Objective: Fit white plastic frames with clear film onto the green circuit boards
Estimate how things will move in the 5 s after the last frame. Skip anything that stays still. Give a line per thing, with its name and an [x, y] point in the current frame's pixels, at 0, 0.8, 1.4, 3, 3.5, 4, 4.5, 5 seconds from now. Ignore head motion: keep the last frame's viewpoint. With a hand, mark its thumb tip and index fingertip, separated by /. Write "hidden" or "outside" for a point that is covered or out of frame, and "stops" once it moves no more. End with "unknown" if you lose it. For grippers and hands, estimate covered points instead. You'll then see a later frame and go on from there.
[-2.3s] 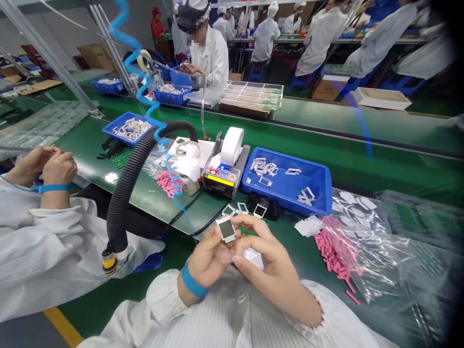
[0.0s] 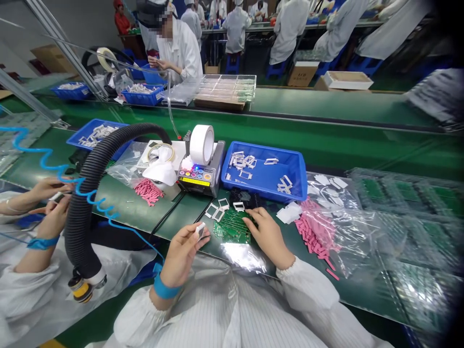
white plastic frame with dark display: [200, 230] [223, 234] [231, 233] hidden hidden hidden hidden hidden
green circuit board: [247, 221] [235, 260] [223, 261] [315, 153] [344, 152] stops
left hand: [200, 232]/[202, 225] [226, 238]/[230, 226] [217, 248]/[234, 249] [199, 216]/[199, 214] [203, 193]/[202, 190] [172, 193]/[175, 196] [181, 201]/[185, 202] [192, 194]/[194, 193]
right hand: [244, 217]/[242, 213] [244, 251]/[238, 245] [237, 237]/[233, 239] [308, 137]/[309, 137] [271, 157]/[268, 152] [229, 190]/[224, 184] [209, 191]/[201, 177] [210, 190]/[200, 177]

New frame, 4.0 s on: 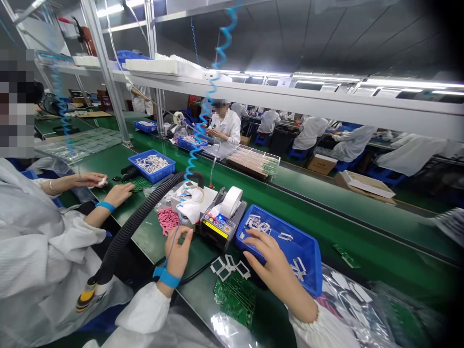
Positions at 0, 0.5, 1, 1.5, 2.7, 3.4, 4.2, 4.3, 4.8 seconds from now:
scrap of clear tape: hidden hidden hidden hidden [217, 248] [192, 266] [199, 268] [199, 266] [193, 250]
left hand: [194, 231]/[195, 234] [199, 241]/[200, 244] [209, 239]/[210, 239] [206, 239]/[208, 242] [215, 242]/[211, 251] [192, 262]/[180, 268] [206, 256]/[207, 253] [205, 254]/[206, 250] [197, 249]/[195, 242]
right hand: [247, 250]/[243, 242] [225, 242]/[222, 227] [225, 242]/[220, 226] [223, 244]/[219, 226] [229, 250]/[224, 226] stops

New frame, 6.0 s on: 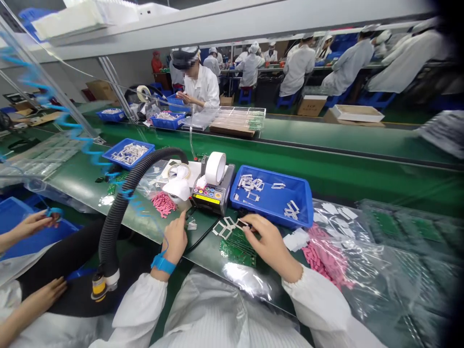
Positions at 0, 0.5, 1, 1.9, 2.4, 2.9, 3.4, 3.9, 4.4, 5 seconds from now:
white plastic frame: [225, 232] [225, 232] [226, 247] [110, 307] [163, 284] [235, 303] [250, 315] [244, 306] [223, 262] [218, 263]
small dark display glass: hidden hidden hidden hidden hidden [249, 276] [259, 278] [252, 275] [240, 253] [236, 260]
left hand: [184, 228]/[187, 211] [218, 236]/[224, 235] [225, 242]/[231, 236] [109, 301]/[110, 290] [157, 281]/[167, 276] [226, 307]/[250, 294] [246, 330]/[268, 316] [241, 313]/[260, 302] [217, 253]/[234, 258] [213, 252]/[232, 259]
right hand: [243, 226]/[237, 219] [227, 235]/[226, 242] [259, 232]/[259, 227] [102, 302]/[109, 296] unknown

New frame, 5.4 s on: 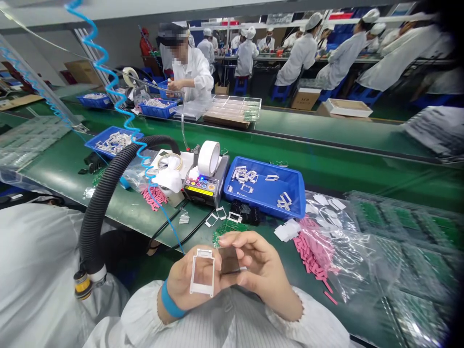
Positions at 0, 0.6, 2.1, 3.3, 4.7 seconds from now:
white plastic frame: [203, 272] [225, 317] [211, 262] [238, 271] [240, 276]
small dark display glass: [230, 259] [234, 272] [231, 255] [239, 270] [240, 276]
left hand: [196, 264]/[220, 267] [218, 339]/[247, 309] [204, 252]/[224, 260] [233, 271]/[250, 263] [234, 272]/[253, 275]
right hand: [243, 284]/[234, 246] [242, 259]/[242, 267] [252, 259]/[252, 254] [246, 284]/[242, 260] [250, 271]/[247, 270]

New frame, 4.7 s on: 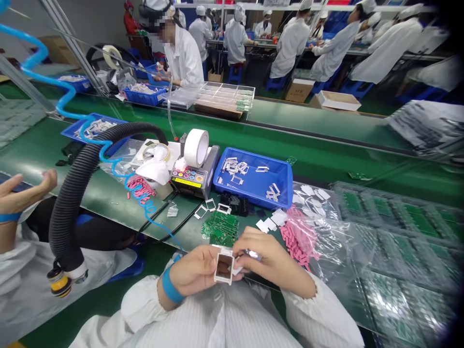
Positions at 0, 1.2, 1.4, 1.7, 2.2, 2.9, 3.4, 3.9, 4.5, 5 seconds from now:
white plastic frame: [224, 267] [204, 240] [218, 259] [221, 260] [224, 240] [237, 250] [237, 257] [226, 257] [211, 238] [199, 247]
small dark display glass: [224, 267] [204, 240] [218, 259] [221, 260] hidden hidden hidden hidden hidden hidden
small white backing sheet: [253, 254] [217, 236] [235, 257] [240, 260] [227, 241] [236, 248] [237, 255] [226, 255] [211, 237] hidden
pink rubber strip: hidden hidden hidden hidden hidden [296, 256] [283, 254] [229, 269] [219, 244] hidden
left hand: [217, 263]/[238, 265] [201, 240]/[216, 234] [211, 256]/[231, 257] [214, 257]/[235, 254] [225, 247]/[232, 234] [232, 245]/[239, 243] [232, 255]/[244, 250] [222, 256]/[233, 251] [208, 241]/[215, 227] [196, 258]/[209, 246]
right hand: [234, 261]/[232, 260] [238, 255]/[243, 264] [243, 259]/[233, 248] [245, 259]/[229, 246] [231, 246]/[227, 239] [291, 250]/[298, 257] [286, 255]/[285, 259] [238, 259]/[231, 266] [215, 249]/[215, 237] [200, 256]/[199, 249]

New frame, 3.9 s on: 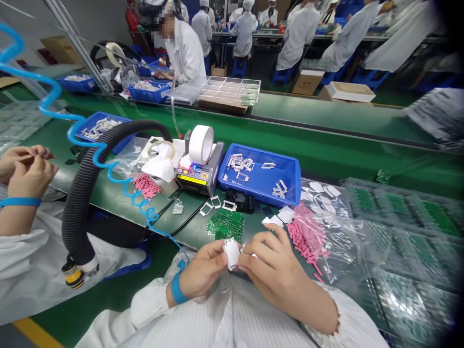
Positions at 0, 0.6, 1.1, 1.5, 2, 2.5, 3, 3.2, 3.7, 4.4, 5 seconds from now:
white plastic frame: [232, 254] [217, 236] [204, 244] [170, 240] [152, 249] [108, 269] [184, 235] [213, 228] [221, 229] [207, 235] [209, 235]
small dark display glass: hidden hidden hidden [170, 240] [152, 249] [108, 269] [184, 235] [213, 228] [221, 229] [207, 235] hidden
small white backing sheet: [232, 252] [217, 235] hidden hidden hidden hidden hidden hidden hidden hidden [209, 235]
pink rubber strip: [236, 267] [225, 242] hidden hidden hidden hidden hidden hidden hidden hidden hidden
piece of clear film: hidden hidden hidden hidden [203, 197] [198, 191] [188, 241] [213, 244] [223, 229] [207, 235] hidden
left hand: [229, 254]/[240, 249] [214, 238]/[221, 224] [203, 255]/[215, 244] [167, 240]/[174, 232] [151, 252]/[153, 242] [97, 273]/[99, 259] [182, 237]/[184, 229] [209, 225]/[215, 220] [218, 224]/[224, 217] [205, 236]/[208, 231] [212, 241]/[214, 232]
right hand: [245, 257]/[238, 264] [221, 247]/[221, 235] [206, 253]/[205, 246] [202, 191]/[203, 174] [203, 195]/[205, 196] [195, 186]/[200, 193] [186, 251]/[192, 257] [211, 246]/[214, 256] [232, 223]/[231, 232] [205, 270]/[203, 231] [242, 221]/[243, 219]

